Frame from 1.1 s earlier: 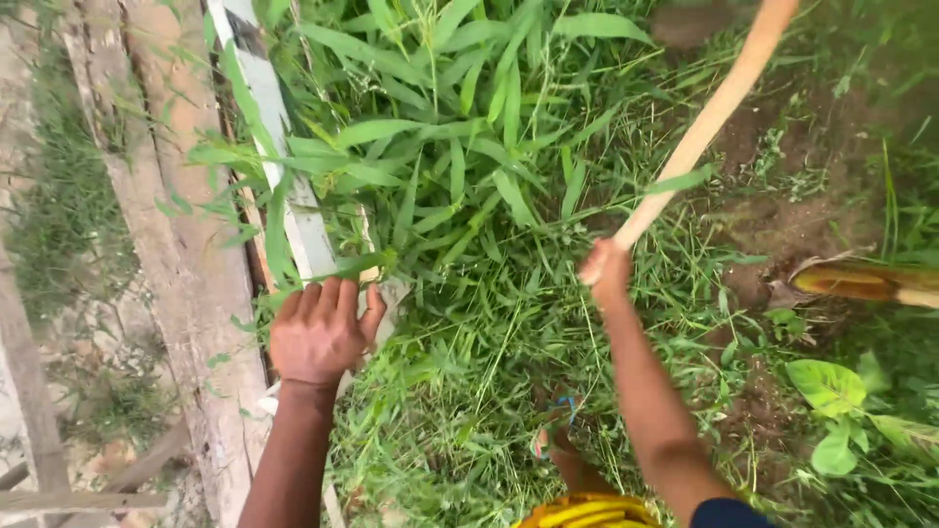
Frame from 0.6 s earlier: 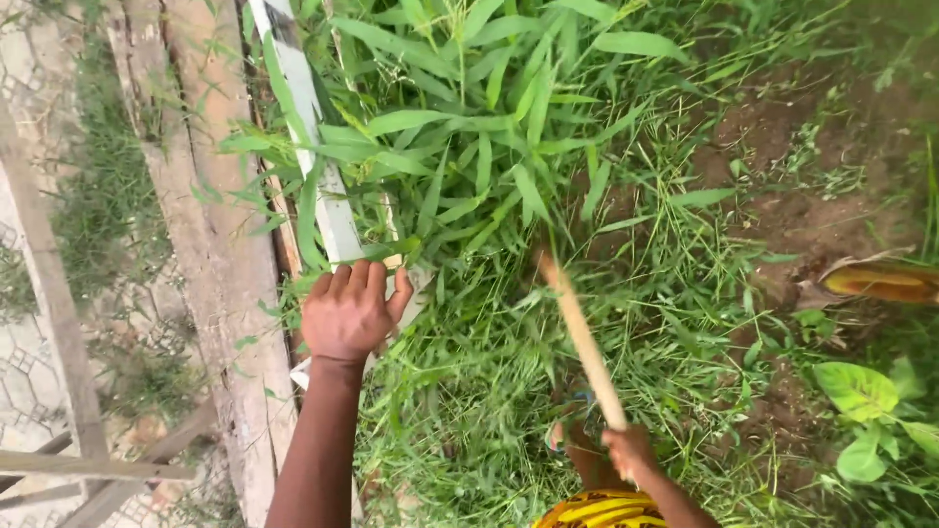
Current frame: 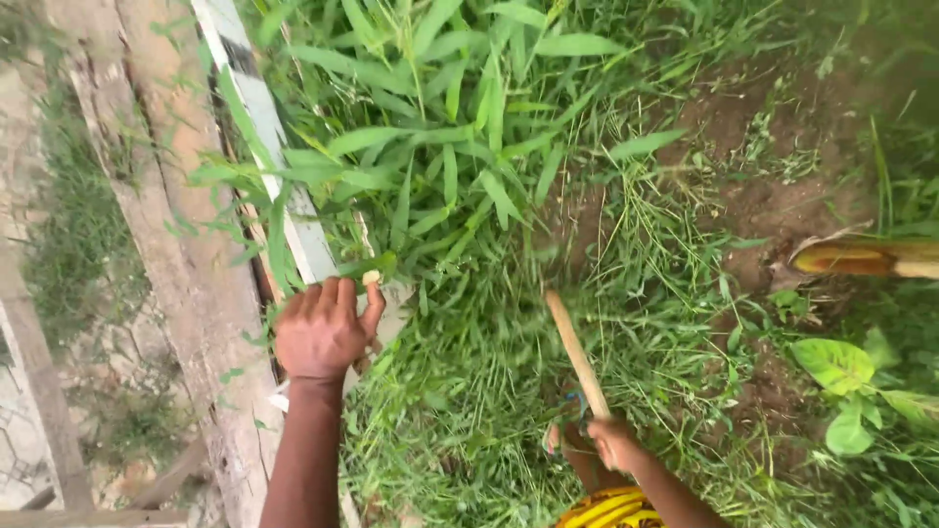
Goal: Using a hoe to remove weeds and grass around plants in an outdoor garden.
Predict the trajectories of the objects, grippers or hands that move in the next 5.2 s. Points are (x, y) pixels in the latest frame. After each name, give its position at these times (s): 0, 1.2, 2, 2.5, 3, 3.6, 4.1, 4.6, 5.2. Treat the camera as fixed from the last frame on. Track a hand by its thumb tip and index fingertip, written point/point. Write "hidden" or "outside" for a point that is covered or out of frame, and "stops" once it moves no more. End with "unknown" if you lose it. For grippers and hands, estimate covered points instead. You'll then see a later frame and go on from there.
wooden-handled hoe: (569, 340) (640, 162) (608, 180) (596, 122) (493, 218) (560, 306) (592, 339) (646, 343) (540, 265)
right hand: (590, 420)/(594, 424) (577, 296)/(581, 300) (549, 274)/(549, 277) (579, 228)/(582, 227) (517, 249)/(523, 258) (632, 377)/(642, 379) (692, 415)/(703, 412) (768, 431)/(780, 426) (592, 366)/(598, 367)

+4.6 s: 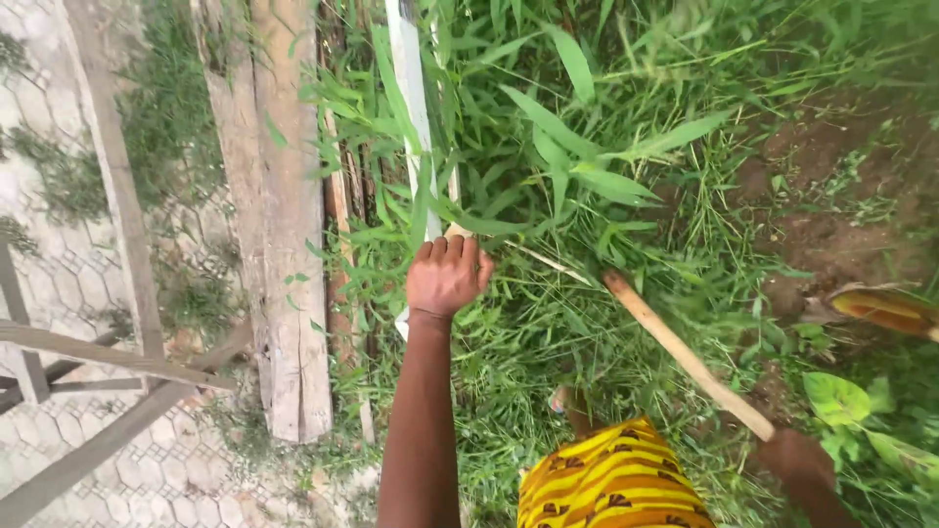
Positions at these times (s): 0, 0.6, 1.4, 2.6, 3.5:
wooden-handled hoe: (671, 343) (599, 254) (572, 325) (598, 177) (620, 60)
left hand: (477, 244)/(462, 249) (479, 244)/(463, 252) (482, 234)/(465, 245) (484, 256)/(466, 269) (490, 259)/(470, 269)
right hand: (757, 442)/(768, 440) (623, 353)/(627, 355) (600, 390)/(607, 397) (606, 272)/(608, 275) (605, 177)/(608, 178)

